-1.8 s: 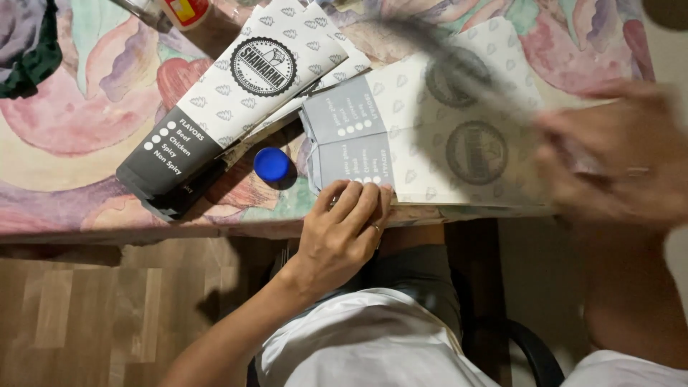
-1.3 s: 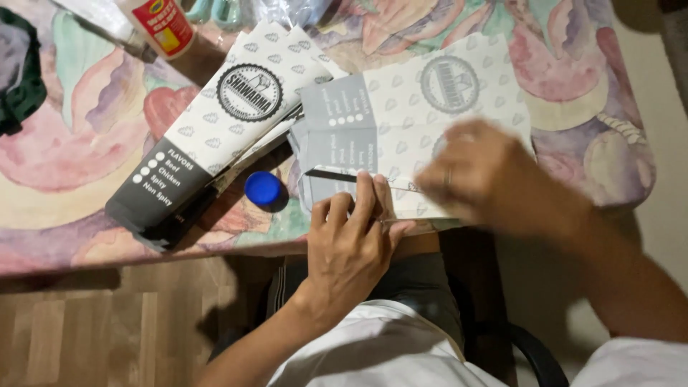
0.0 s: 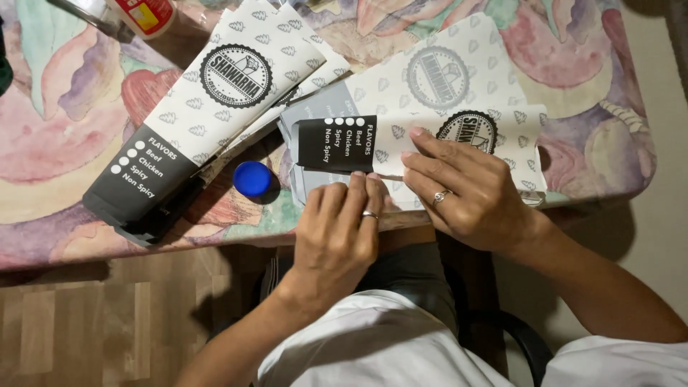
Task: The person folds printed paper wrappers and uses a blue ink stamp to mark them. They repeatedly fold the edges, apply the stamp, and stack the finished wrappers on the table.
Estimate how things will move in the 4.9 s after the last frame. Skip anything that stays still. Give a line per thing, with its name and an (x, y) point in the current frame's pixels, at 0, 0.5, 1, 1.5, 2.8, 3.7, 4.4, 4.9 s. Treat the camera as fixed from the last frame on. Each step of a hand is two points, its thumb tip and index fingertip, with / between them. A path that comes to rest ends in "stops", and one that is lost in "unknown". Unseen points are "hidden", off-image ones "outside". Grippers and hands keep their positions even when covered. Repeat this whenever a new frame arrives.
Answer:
printed shawarma wrapper: (419, 145) (424, 147) (426, 145) (424, 144) (425, 147) (421, 149) (427, 147) (384, 135)
left hand: (388, 193)/(373, 178) (362, 166)/(344, 187) (352, 173)/(335, 190) (355, 166)/(330, 188) (360, 182)/(359, 175) (356, 178)/(364, 188) (392, 187)/(393, 195) (403, 216)/(420, 194)
right hand: (411, 175)/(409, 177) (424, 183)/(417, 179) (512, 184)/(501, 181) (526, 188)/(501, 184) (506, 189)/(509, 192) (511, 194)/(509, 190) (512, 192)/(505, 191) (360, 182)/(354, 177)

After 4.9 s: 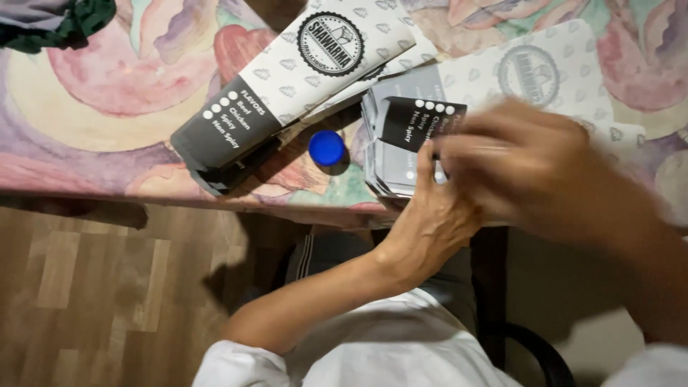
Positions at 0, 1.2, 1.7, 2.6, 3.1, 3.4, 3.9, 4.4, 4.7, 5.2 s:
round blue stamp: (327, 148) (533, 98) (583, 113) (671, 141) (671, 141) (671, 141) (668, 137) (515, 127) (632, 132) (404, 129)
printed shawarma wrapper: (457, 129) (503, 140) (522, 166) (513, 147) (524, 147) (533, 145) (535, 145) (505, 149) (523, 141) (545, 164)
left hand: (462, 212)/(482, 193) (443, 198)/(500, 171) (450, 212)/(496, 192) (463, 187)/(495, 169) (472, 183)/(475, 183) (480, 178)/(491, 175) (469, 194)/(538, 173) (466, 202)/(523, 176) (468, 198)/(526, 174) (476, 210)/(514, 184)
right hand: (453, 166)/(449, 160) (532, 137)/(519, 113) (387, 140)/(382, 126) (588, 208)/(586, 209) (599, 207)/(603, 206) (599, 211)/(601, 208) (630, 158)/(658, 137) (487, 143)/(500, 133) (608, 159)/(623, 132) (394, 140)/(400, 132)

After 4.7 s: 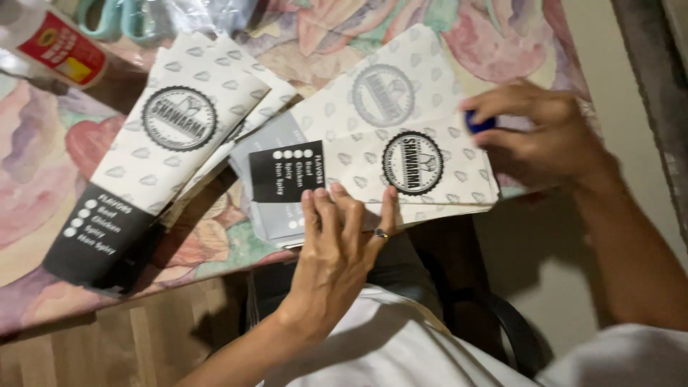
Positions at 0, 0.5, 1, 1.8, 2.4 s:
round blue stamp: (478, 120) (257, 184) (511, 112) (506, 106) (506, 106)
printed shawarma wrapper: (369, 167) (395, 182) (360, 174) (171, 121) (173, 127)
stack of unfolded printed wrappers: (353, 113) (353, 113) (353, 113) (353, 113) (367, 152)
left hand: (350, 223)/(390, 189) (362, 231)/(388, 198) (353, 199)/(353, 202) (211, 151)/(177, 126) (293, 213)/(237, 177)
right hand: (472, 145)/(474, 120) (257, 194)/(256, 187) (499, 123)/(507, 110) (489, 120)/(490, 110) (458, 111)/(475, 131)

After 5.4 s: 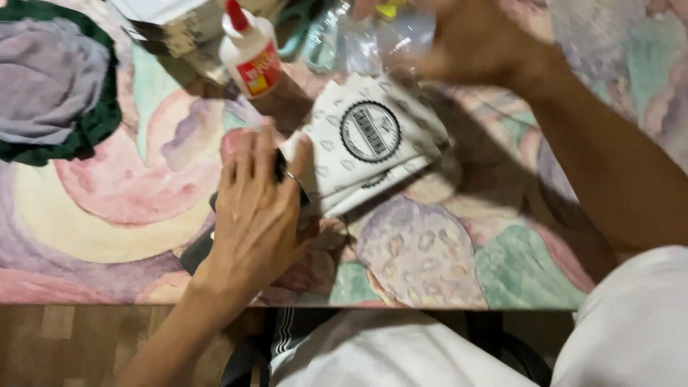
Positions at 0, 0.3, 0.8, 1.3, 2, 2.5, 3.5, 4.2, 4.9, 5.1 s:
printed shawarma wrapper: (333, 151) (335, 173) (334, 190) (343, 216) (455, 145) (426, 134) (429, 127) (470, 202) (488, 257) (486, 261)
stack of folded shawarma wrappers: (339, 177) (340, 193) (337, 201) (349, 223) (450, 155) (419, 144) (418, 140) (395, 136) stops
left hand: (328, 221)/(305, 139) (327, 236)/(281, 141) (325, 236)/(279, 176) (336, 254)/(283, 207) (409, 155)/(407, 169) (415, 188)/(404, 98) (389, 166)/(386, 128) (420, 207)/(415, 214) (453, 268)/(448, 267) (455, 255)/(456, 257)

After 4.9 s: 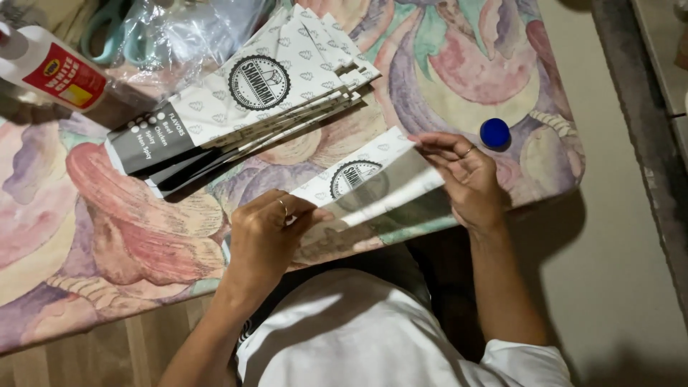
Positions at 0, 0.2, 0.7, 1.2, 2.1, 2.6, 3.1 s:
round blue stamp: (495, 133) (495, 133) (499, 138) (501, 137) (526, 94) stops
printed shawarma wrapper: (339, 191) (334, 195) (360, 196) (356, 194) (366, 187) (385, 168) (558, 175)
printed shawarma wrapper: (371, 207) (366, 211) (388, 220) (387, 214) (387, 212) (369, 214) (325, 192)
left hand: (321, 212)/(314, 212) (312, 199)/(310, 201) (323, 192)/(310, 190) (332, 195)/(319, 192) (330, 183)/(318, 186) (320, 179)/(298, 182) (330, 229)/(312, 210)
right hand: (427, 161)/(427, 134) (429, 162)/(427, 135) (482, 151)/(489, 125) (493, 143)/(503, 121) (507, 105)/(536, 84) (466, 136)/(473, 103) (643, 105)/(621, 94)

